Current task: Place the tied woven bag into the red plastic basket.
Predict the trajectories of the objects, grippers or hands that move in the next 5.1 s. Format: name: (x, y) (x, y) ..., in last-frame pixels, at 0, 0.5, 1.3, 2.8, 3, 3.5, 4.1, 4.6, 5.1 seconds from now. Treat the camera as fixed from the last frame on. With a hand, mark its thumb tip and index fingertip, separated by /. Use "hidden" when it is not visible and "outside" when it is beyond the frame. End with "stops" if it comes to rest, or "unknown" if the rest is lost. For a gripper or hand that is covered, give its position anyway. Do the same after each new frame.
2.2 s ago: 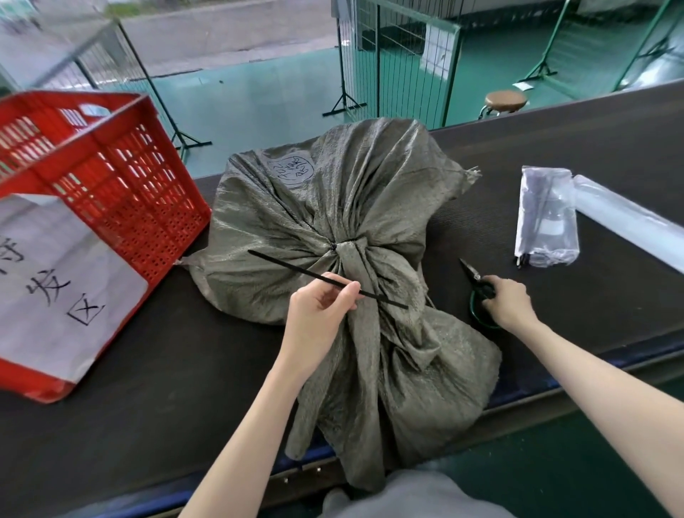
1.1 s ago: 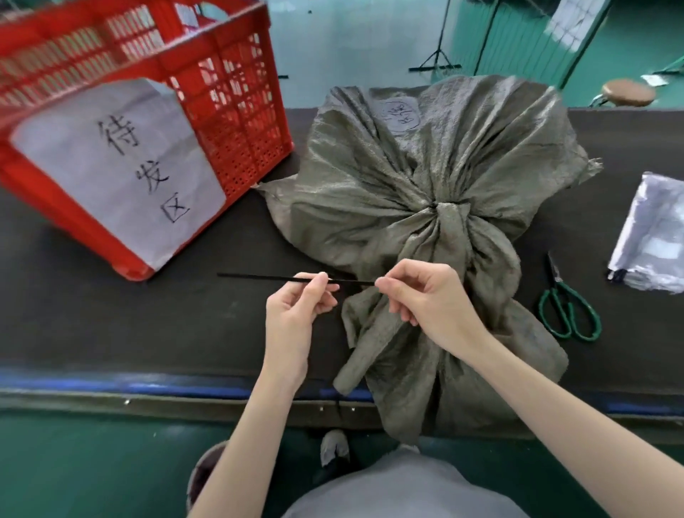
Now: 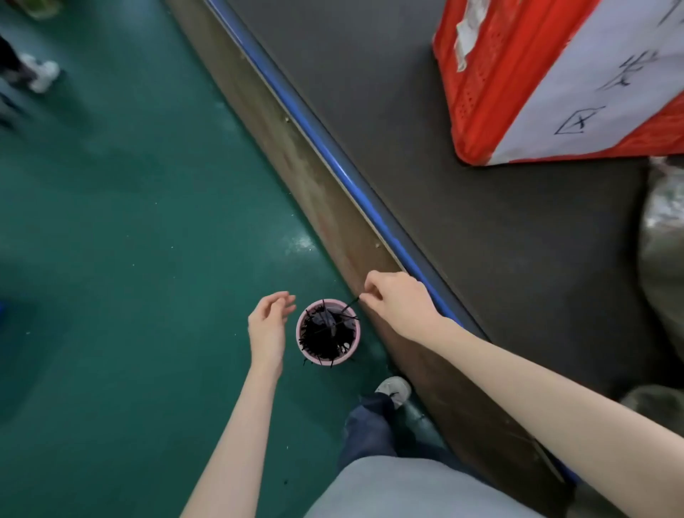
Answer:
gray-green woven bag: (663, 278) (663, 278) (663, 278) outside outside outside outside outside hidden
left hand: (281, 303)/(290, 296) (317, 279)/(329, 274) (656, 298)/outside outside outside outside outside outside outside
right hand: (361, 289)/(369, 287) (397, 283)/(393, 286) outside outside outside outside outside outside unknown

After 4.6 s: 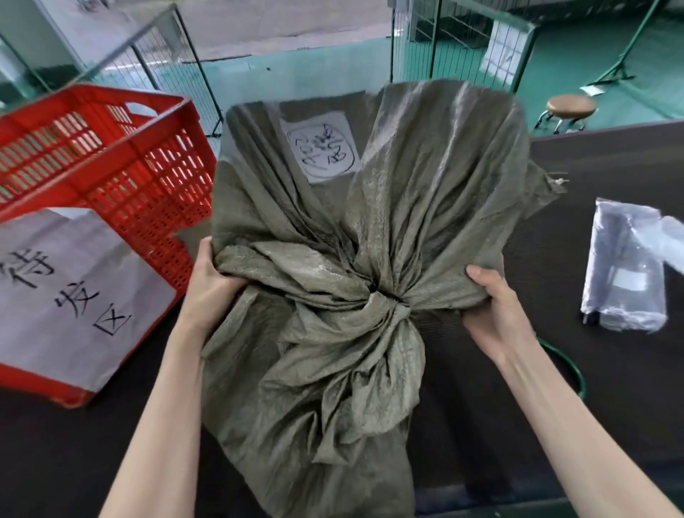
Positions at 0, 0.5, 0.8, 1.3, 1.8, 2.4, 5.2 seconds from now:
gray-green woven bag: (358, 278) (266, 169) (87, 82) outside outside outside outside
left hand: (262, 274)/(242, 242) (134, 207)/(73, 164) outside outside outside outside outside
right hand: (462, 271)/(467, 240) (436, 188)/(433, 148) (323, 76)/(325, 29) outside (40, 18)/(38, 24) (40, 45)/(66, 65) (2, 153)/(15, 173)

